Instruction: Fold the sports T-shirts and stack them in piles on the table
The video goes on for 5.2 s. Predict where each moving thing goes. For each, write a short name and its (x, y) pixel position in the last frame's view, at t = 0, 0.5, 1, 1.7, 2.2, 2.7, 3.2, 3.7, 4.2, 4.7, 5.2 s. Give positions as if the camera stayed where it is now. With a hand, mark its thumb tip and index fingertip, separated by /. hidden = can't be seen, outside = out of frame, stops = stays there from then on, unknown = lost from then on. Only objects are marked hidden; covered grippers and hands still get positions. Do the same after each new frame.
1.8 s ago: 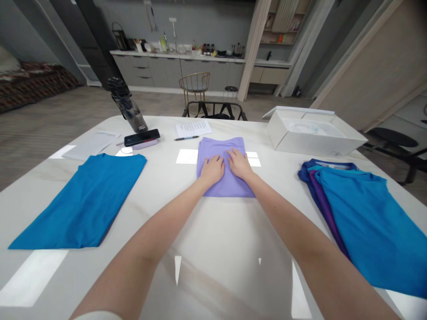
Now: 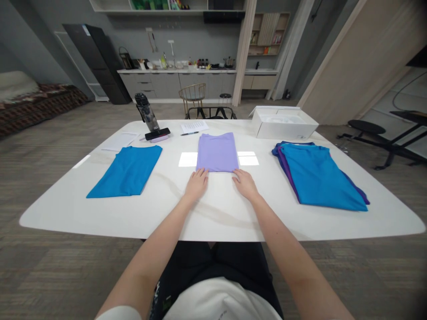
lavender T-shirt: (218, 152) (218, 152) (220, 166) (221, 180) (221, 183) (221, 184) (246, 181) (323, 193) (320, 176) (313, 169) (315, 170)
left hand: (206, 178)/(208, 171) (199, 172)/(206, 170) (201, 186)/(207, 188) (211, 184)/(211, 183) (204, 161)/(200, 154) (204, 158)/(202, 158) (241, 151)/(244, 148) (303, 160)/(303, 159) (291, 146)/(289, 141) (286, 142)/(284, 134) (296, 172)/(297, 165)
right hand: (234, 177)/(232, 171) (235, 173)/(232, 171) (241, 188)/(238, 189) (237, 185)/(236, 184) (235, 163)/(241, 161) (230, 158)/(232, 157) (280, 164)/(280, 162) (365, 166)/(365, 165) (338, 142)/(341, 140) (330, 145)/(332, 137) (307, 164)/(306, 159)

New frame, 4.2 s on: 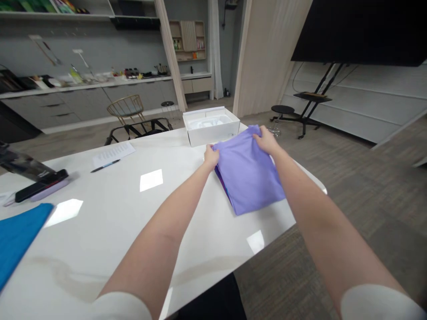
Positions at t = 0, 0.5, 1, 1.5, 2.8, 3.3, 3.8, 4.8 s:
lavender T-shirt: (248, 172) (241, 167) stops
blue T-shirt with white print: (15, 236) (15, 236) (15, 236) (15, 236) (118, 217) (139, 217) (135, 226) (72, 254)
left hand: (216, 150)/(214, 146) (210, 147)/(208, 139) (226, 177)/(227, 168) (112, 210)/(118, 202) (172, 224)/(175, 226) (157, 191)/(155, 181) (157, 201)/(158, 196) (136, 217)/(136, 212)
right hand: (251, 136)/(254, 133) (247, 140)/(248, 131) (235, 164)/(235, 158) (153, 204)/(153, 204) (164, 193)/(166, 190) (162, 215)/(162, 211) (165, 212)/(167, 209) (117, 262)/(125, 258)

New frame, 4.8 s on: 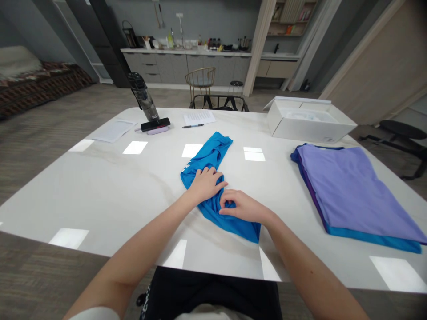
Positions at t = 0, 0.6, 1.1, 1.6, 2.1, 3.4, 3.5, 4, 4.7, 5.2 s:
blue T-shirt with white print: (212, 191) (200, 195) (200, 195) (200, 193) (199, 192) (206, 185) (209, 186) (214, 187) (215, 182) (214, 181)
left hand: (224, 182)/(222, 177) (184, 204)/(184, 199) (213, 154)/(211, 153) (178, 148)/(176, 148) (189, 147)/(189, 148) (140, 157)/(134, 157) (147, 156)/(143, 152) (198, 157)/(199, 157) (196, 144)/(198, 142) (200, 153)/(196, 146)
right hand: (219, 212)/(223, 212) (214, 159)/(217, 158) (222, 156)/(222, 158) (249, 156)/(249, 161) (211, 155)/(210, 155) (262, 164)/(262, 170) (269, 169)/(269, 172) (239, 154)/(241, 150) (249, 149)/(254, 144) (283, 167)/(282, 164)

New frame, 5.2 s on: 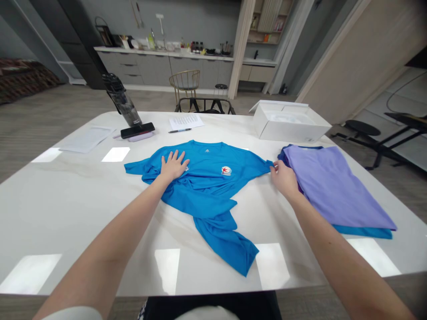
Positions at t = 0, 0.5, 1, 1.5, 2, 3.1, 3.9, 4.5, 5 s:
blue T-shirt with white print: (206, 188) (205, 188) (204, 188) (204, 188) (207, 184) (212, 177) (210, 176) (212, 180) (205, 192)
left hand: (189, 159)/(184, 152) (188, 160)/(184, 152) (188, 160)/(184, 152) (189, 156)/(184, 150) (191, 147)/(186, 141) (209, 154)/(206, 148) (219, 210)/(232, 196) (218, 218)/(233, 197) (193, 257)/(203, 251)
right hand: (271, 169)/(271, 166) (245, 175)/(244, 171) (240, 172)/(241, 165) (229, 156)/(236, 150) (230, 145)/(237, 140) (220, 152)/(220, 146) (230, 209)/(228, 209) (237, 212)/(235, 208) (229, 251)/(228, 233)

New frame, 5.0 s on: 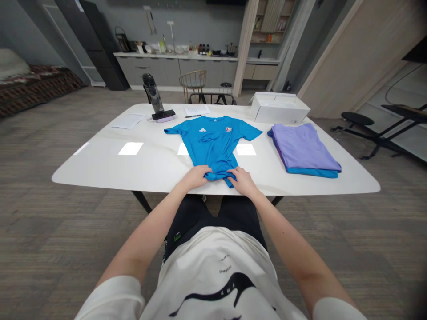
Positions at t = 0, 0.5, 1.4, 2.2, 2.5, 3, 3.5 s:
left hand: (207, 177)/(212, 176) (190, 182)/(187, 184) (196, 185)/(196, 185) (202, 175)/(198, 176) (203, 177)/(199, 178) (209, 151)/(207, 143) (211, 137)/(207, 133)
right hand: (228, 178)/(228, 170) (237, 186)/(239, 179) (253, 184)/(247, 181) (256, 179)/(255, 178) (249, 183)/(252, 182) (225, 151)/(225, 146) (231, 139)/(234, 135)

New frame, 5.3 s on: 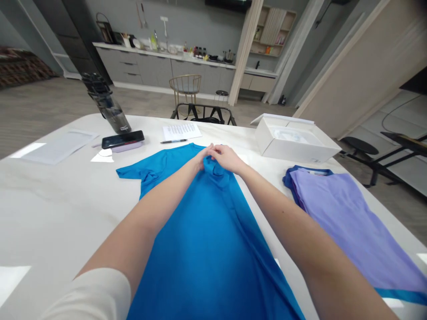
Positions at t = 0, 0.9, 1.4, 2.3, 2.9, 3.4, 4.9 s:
blue T-shirt with white print: (207, 222) (193, 219) (194, 219) (198, 223) (198, 223) (191, 221) (187, 221)
right hand: (212, 151)/(212, 156) (224, 144)/(224, 145) (221, 148)/(221, 148) (206, 163)/(212, 154) (213, 194)/(211, 183) (214, 195)/(216, 183) (282, 312)/(278, 289)

